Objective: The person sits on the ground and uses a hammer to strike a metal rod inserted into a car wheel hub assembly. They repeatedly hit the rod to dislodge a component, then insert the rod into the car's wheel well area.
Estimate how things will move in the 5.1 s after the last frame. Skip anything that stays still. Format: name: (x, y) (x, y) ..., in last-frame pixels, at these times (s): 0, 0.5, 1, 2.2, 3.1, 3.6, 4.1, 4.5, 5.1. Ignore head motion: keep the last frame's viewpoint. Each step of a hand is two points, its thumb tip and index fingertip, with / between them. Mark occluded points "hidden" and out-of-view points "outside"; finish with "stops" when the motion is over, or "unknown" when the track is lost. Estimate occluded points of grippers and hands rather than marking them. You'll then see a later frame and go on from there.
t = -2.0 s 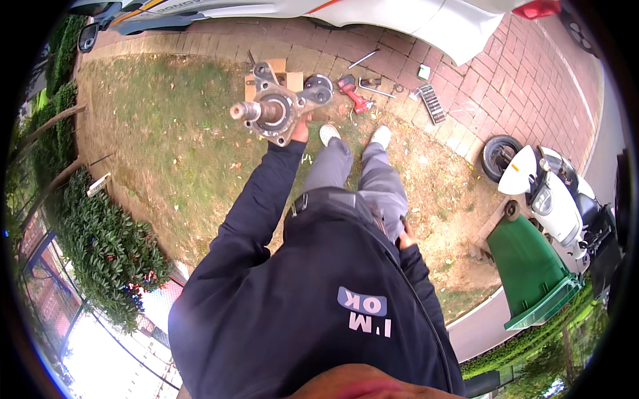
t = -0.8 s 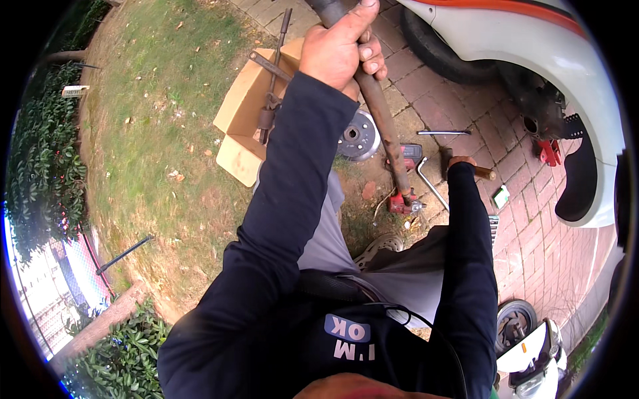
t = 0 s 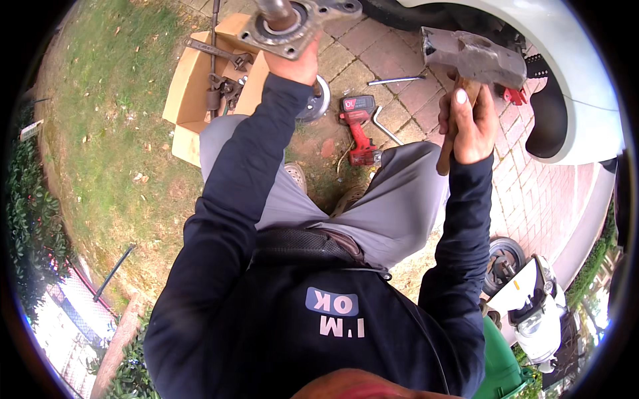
steel axle shaft with bearing flange: (286, 22) (340, 48) (356, 51) (341, 68) (361, 77) (343, 69) (353, 72) (362, 69) (357, 64)
wooden-handled sledge hammer: (469, 75) (425, 95) (550, 143) (387, 40) hidden (400, 29) (365, 39) (421, 27) (412, 52)
left hand: (320, 30)/(308, 26) (337, 46)/(354, 26) (351, 52)/(358, 31) (341, 60)/(354, 37) (371, 91)/(362, 62) (351, 88)/(336, 62) (359, 85)/(350, 62) (355, 86)/(346, 58) (360, 80)/(356, 65)
right hand: (457, 90)/(454, 82) (420, 136)/(446, 75) (414, 125)/(454, 74) (405, 72)/(432, 45) (483, 63)/(503, 49) (405, 76)/(430, 45) (500, 51)/(518, 34) (423, 77)/(452, 33) (413, 91)/(440, 67)

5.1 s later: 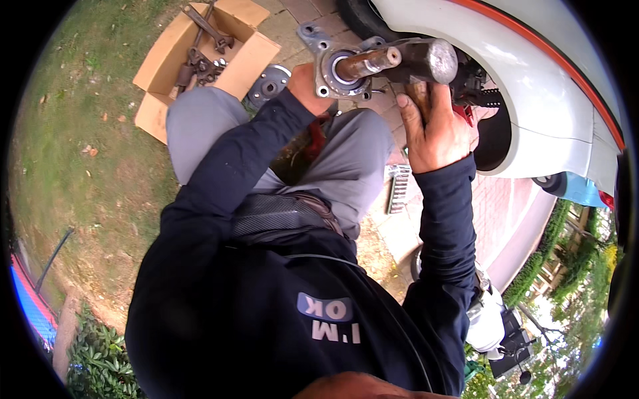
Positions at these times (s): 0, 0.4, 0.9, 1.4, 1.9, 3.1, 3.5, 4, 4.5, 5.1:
steel axle shaft with bearing flange: (345, 70) (337, 64) (334, 70) (327, 70) (331, 74) (289, 14) (298, 41) (323, 47) (349, 46) (342, 49)
wooden-handled sledge hammer: (418, 74) (424, 53) (407, 67) (399, 59) (425, 73) (382, 175) (462, 161) (390, 73) (360, 89) (368, 80)
left hand: (344, 83)/(343, 70) (339, 78)/(335, 53) (336, 77)/(335, 61) (342, 82)/(334, 57) (347, 76)/(349, 54) (333, 16)/(312, 26) (291, 39)/(302, 28) (340, 65)/(340, 52) (351, 72)/(348, 60) (349, 78)/(346, 67)
right hand: (405, 100)/(426, 87) (411, 84)/(435, 62) (415, 82)/(437, 73) (393, 92)/(417, 77) (420, 103)/(439, 99) (384, 193)/(388, 191) (447, 178)/(444, 163) (389, 128)/(408, 97) (456, 156)/(459, 138) (365, 130)/(396, 118)

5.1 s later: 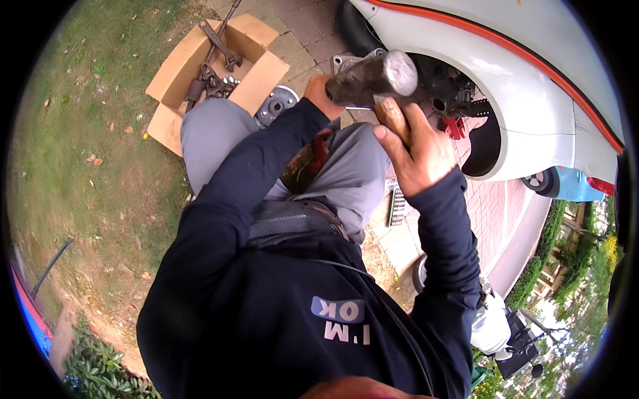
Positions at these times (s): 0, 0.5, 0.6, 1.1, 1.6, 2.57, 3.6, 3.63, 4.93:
steel axle shaft with bearing flange: (346, 66) (337, 61) (331, 67) (323, 71) (322, 69) (329, 81) (333, 85) (338, 85) (266, 53)
wooden-handled sledge hammer: (379, 90) (383, 113) (447, 114) (538, 97) (436, 76) (417, 76) (525, 64) (422, 59) (369, 189)
left hand: (353, 92)/(350, 82) (347, 82)/(341, 71) (342, 82)/(338, 66) (329, 80)/(330, 64) (329, 76)/(323, 59) (325, 80)/(331, 67) (335, 89)/(334, 76) (337, 88)/(337, 76) (290, 42)/(279, 62)
right hand: (379, 131)/(402, 121) (390, 153)/(406, 134) (433, 147)/(444, 127) (491, 119)/(498, 114) (423, 106)/(438, 108) (409, 111)/(428, 109) (473, 89)/(478, 80) (440, 95)/(450, 87) (358, 195)/(360, 196)

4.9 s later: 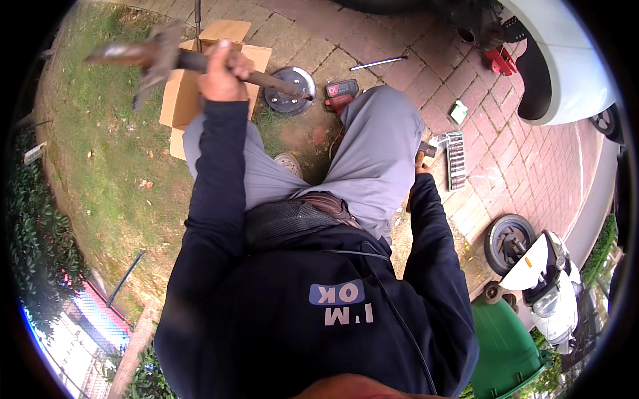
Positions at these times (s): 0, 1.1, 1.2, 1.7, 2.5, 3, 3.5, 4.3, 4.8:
steel axle shaft with bearing flange: (205, 64) (235, 44) (264, 38) (234, 58) (165, 143) (139, 125) (148, 122) (42, 213) (171, 61)
wooden-handled sledge hammer: (424, 155) hidden hidden (418, 174) stops
short splined shaft stub: hidden (547, 93) (531, 101) (485, 114) (475, 232) (470, 269) (483, 244) (447, 110) (419, 74)
left hand: (223, 42)/(225, 64) (140, 47)/(152, 67) (152, 38)/(164, 56) (87, 72)/(123, 94) (53, 194)/(68, 180) (61, 135)/(69, 120) (70, 123)/(71, 125) unknown
right hand: (411, 164)/(414, 164) (518, 107)/(576, 98) (525, 114)/(547, 100) (504, 118)/(495, 110) (460, 263)/(504, 215) (464, 267)/(532, 259) (473, 255)/(519, 246) (467, 118)/(470, 104) (412, 76)/(416, 70)

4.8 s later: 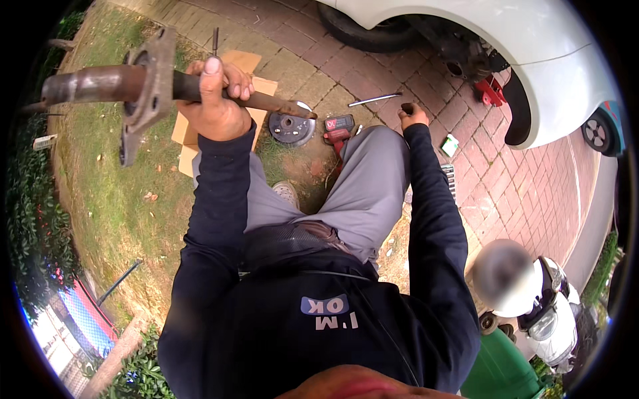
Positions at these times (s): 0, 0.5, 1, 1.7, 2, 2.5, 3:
steel axle shaft with bearing flange: (195, 88) (248, 88) (289, 66) (260, 80) (254, 89) (245, 85) (264, 84)
straight steel punch rod: (375, 99) (375, 107) (370, 20) (254, 12) (247, 22) (251, 27) (272, 26)
left hand: (206, 61)/(217, 80) (281, 78)/(280, 85) (307, 84)/(302, 69) (240, 106)/(250, 62) (236, 96)/(237, 72) (270, 84)/(261, 49) (278, 58)/(275, 45)
right hand: (400, 110)/(405, 105) (370, 105)/(367, 102) (410, 37)/(427, 20) (280, 23)/(269, 5) (261, 37)/(251, 19) (256, 30)/(251, 17) (431, 113)/(437, 111)

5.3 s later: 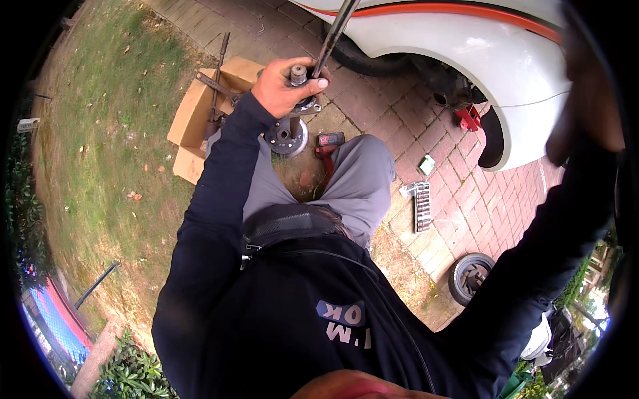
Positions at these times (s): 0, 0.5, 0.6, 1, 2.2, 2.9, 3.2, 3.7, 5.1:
steel axle shaft with bearing flange: (298, 103) (300, 118) (302, 116) (303, 97) (302, 104) (306, 110) (299, 106) (299, 106) (315, 105)
wooden-handled sledge hammer: (589, 70) (479, 72) (461, 97) (420, 129) (450, 100) (360, 81) (357, 82) (362, 79) (555, 191)
straight steel punch rod: (334, 35) (322, 55) (312, 57) (279, 48) (299, 42) (325, 54) (323, 55) (323, 58) (357, 33)
left hand: (326, 85)/(325, 78) (325, 78)/(320, 77) (318, 80)/(315, 76) (294, 61)/(293, 60) (318, 64)/(316, 58) (326, 85)/(327, 72) (319, 82)/(321, 62) (318, 81)/(321, 70) (336, 82)/(332, 75)
right hand: outside (478, 91)/(479, 74) (457, 117)/(459, 100) (419, 143)/(422, 131) (445, 131)/(451, 104) (336, 13)/(347, 0) (335, 26)/(341, 11) (333, 31)/(339, 8) outside

